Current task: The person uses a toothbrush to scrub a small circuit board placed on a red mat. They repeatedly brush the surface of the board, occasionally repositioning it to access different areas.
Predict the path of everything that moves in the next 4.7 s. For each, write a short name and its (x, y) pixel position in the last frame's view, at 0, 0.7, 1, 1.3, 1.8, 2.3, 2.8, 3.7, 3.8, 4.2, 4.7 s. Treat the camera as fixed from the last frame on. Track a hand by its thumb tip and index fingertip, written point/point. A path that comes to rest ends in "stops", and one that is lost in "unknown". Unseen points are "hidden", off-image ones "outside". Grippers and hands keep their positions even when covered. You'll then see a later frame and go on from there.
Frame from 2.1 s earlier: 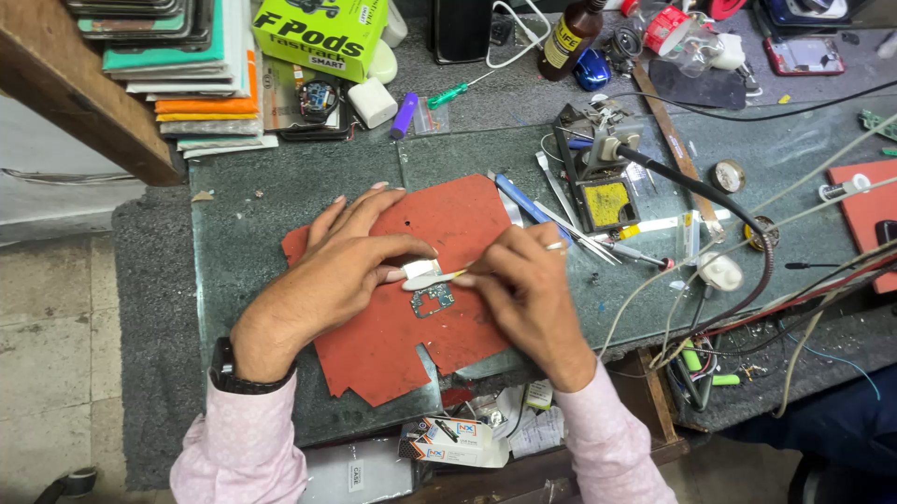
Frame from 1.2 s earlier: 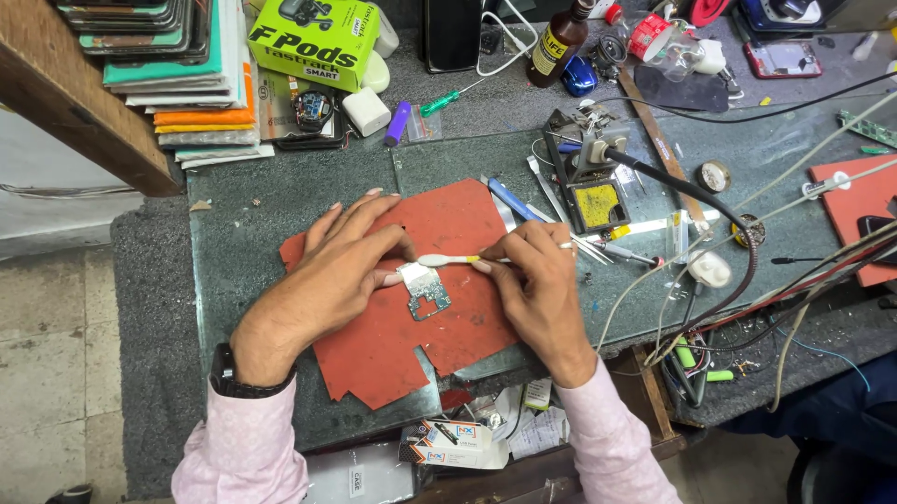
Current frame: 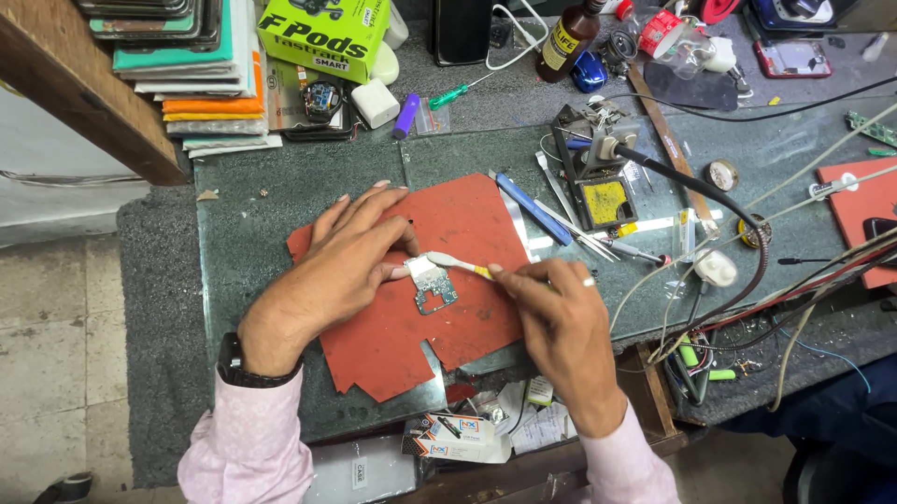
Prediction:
white and yellow toothbrush: (486, 273) (455, 284) (457, 297) (465, 315) (463, 314) (463, 309) (464, 316) (473, 332) (474, 338) (473, 330) (472, 328)
right hand: (519, 293)/(499, 268) (470, 325)/(459, 285) (470, 334)/(461, 297) (476, 354)/(465, 309) (478, 354)/(466, 314) (475, 345)/(464, 304) (476, 354)/(465, 312) (485, 371)/(474, 328) (487, 378)/(476, 336) (486, 367)/(476, 325) (488, 368)/(477, 326)

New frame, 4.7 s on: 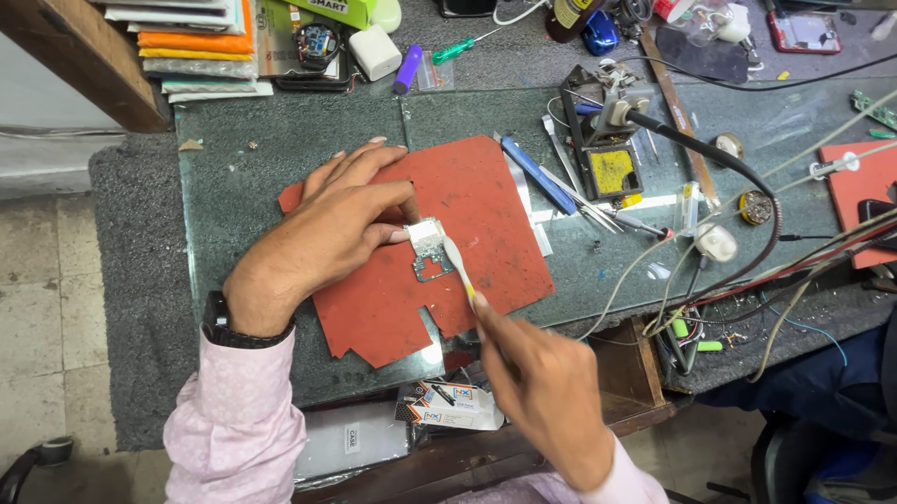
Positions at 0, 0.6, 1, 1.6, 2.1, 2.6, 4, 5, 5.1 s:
white and yellow toothbrush: (472, 295) (476, 302) (474, 298) (479, 305) (512, 219) (474, 232) (489, 230) (482, 235) (477, 247)
right hand: (487, 336)/(478, 294) (489, 343)/(481, 308) (487, 338)/(478, 302) (496, 348)/(484, 304) (524, 229)/(513, 208) (488, 238)/(484, 226) (495, 232)/(493, 228) (508, 238)/(500, 233) (497, 249)/(493, 247)

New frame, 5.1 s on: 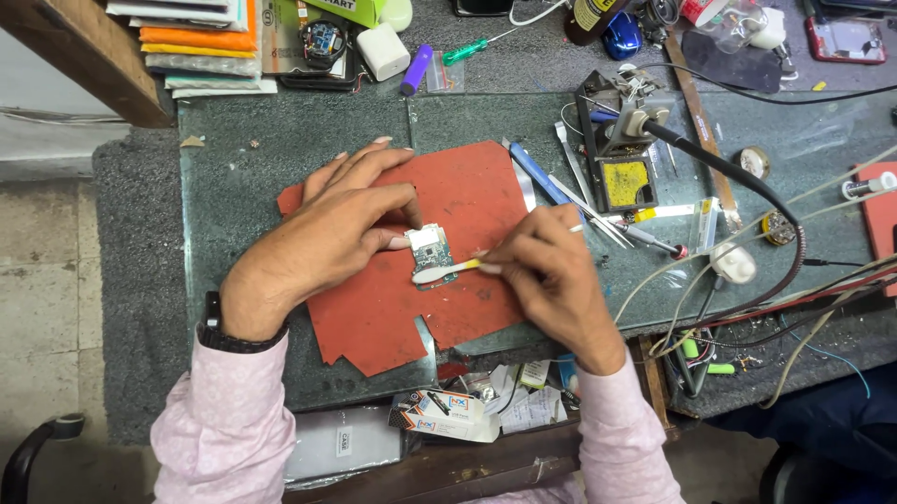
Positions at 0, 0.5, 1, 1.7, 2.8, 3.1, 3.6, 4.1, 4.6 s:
white and yellow toothbrush: (475, 263) (467, 248) (476, 247) (483, 256) (489, 243) (478, 243) (477, 250) (469, 260) (495, 248)
left hand: (402, 247)/(408, 221) (400, 241)/(425, 218) stops
right hand: (496, 265)/(491, 264) (497, 251)/(491, 245) (500, 247)/(492, 242) (494, 257)/(487, 253) (493, 242)/(491, 239) (491, 243)/(484, 239) (494, 250)/(482, 245) (492, 261)/(482, 259) (509, 254)/(505, 246)

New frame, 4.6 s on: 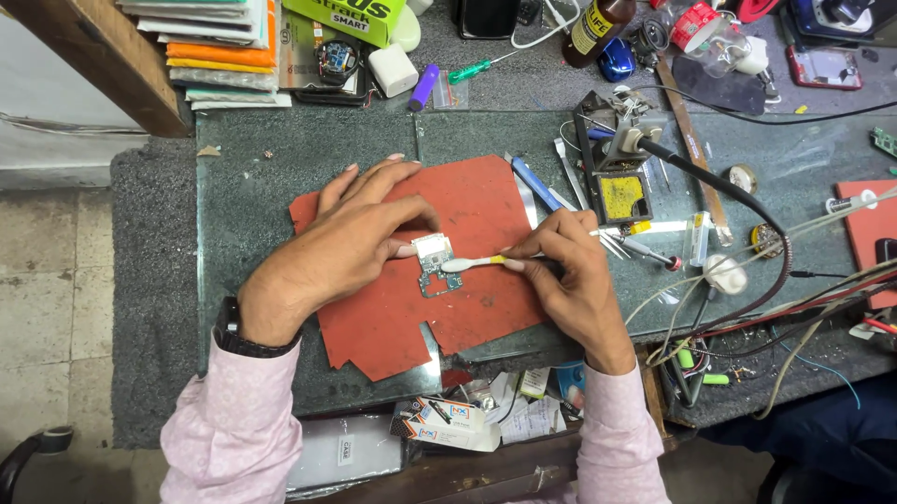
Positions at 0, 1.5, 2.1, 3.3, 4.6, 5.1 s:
white and yellow toothbrush: (502, 259) (499, 238) (479, 240) (490, 243) (475, 260) (495, 250)
left hand: (406, 250)/(432, 226) (404, 251)/(420, 200) (407, 248)/(423, 206) (398, 248)/(427, 214) (410, 252)/(444, 234) (411, 250)/(445, 232)
right hand: (515, 264)/(511, 257) (512, 240)/(506, 235) (496, 246)/(492, 241) (508, 250)/(506, 242) (496, 267)/(491, 262) (508, 256)/(501, 250)

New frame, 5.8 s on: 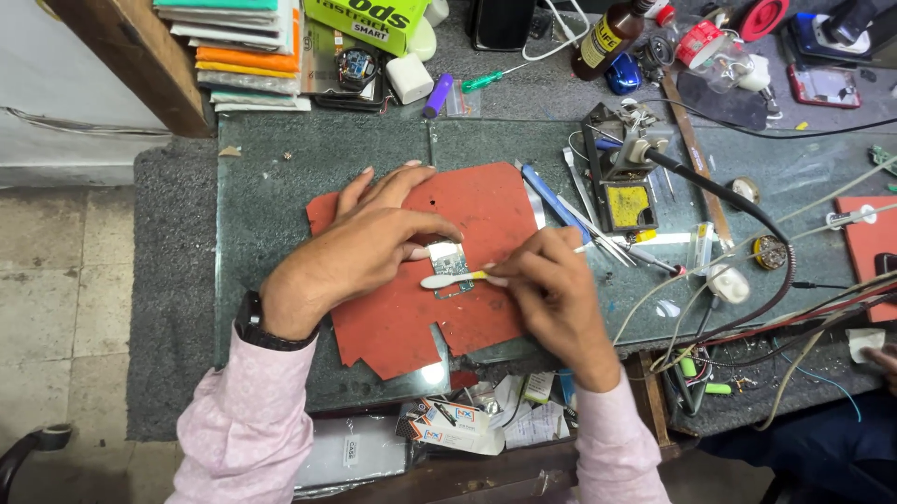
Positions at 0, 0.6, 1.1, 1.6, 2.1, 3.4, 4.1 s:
white and yellow toothbrush: (484, 274) (483, 274) (491, 258) (508, 256) (490, 269) (488, 267) (510, 255)
right hand: (514, 277)/(505, 269) (514, 279)/(507, 272) (513, 261)/(502, 255) (521, 259)/(510, 251) (513, 276)/(504, 266) (514, 272)/(508, 264) (515, 255)/(509, 254)

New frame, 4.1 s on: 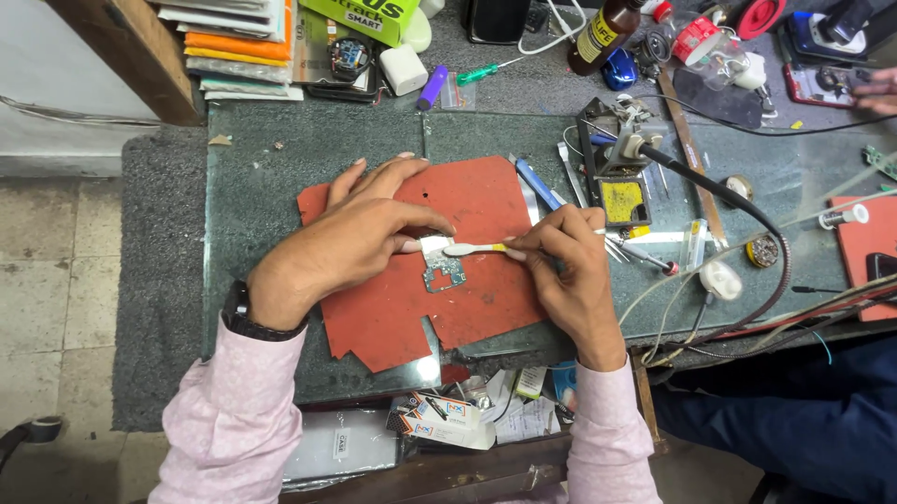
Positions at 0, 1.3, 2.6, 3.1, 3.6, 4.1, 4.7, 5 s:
white and yellow toothbrush: (503, 248) (490, 260) (462, 270) (469, 270) (490, 251) (489, 248) (488, 255) (484, 257)
right hand: (508, 248)/(503, 247) (513, 262)/(495, 255) (503, 280)/(484, 271) (501, 280)/(488, 270) (512, 254)/(501, 249) (510, 253)/(498, 245) (513, 263)/(501, 256) (509, 266)/(496, 258)

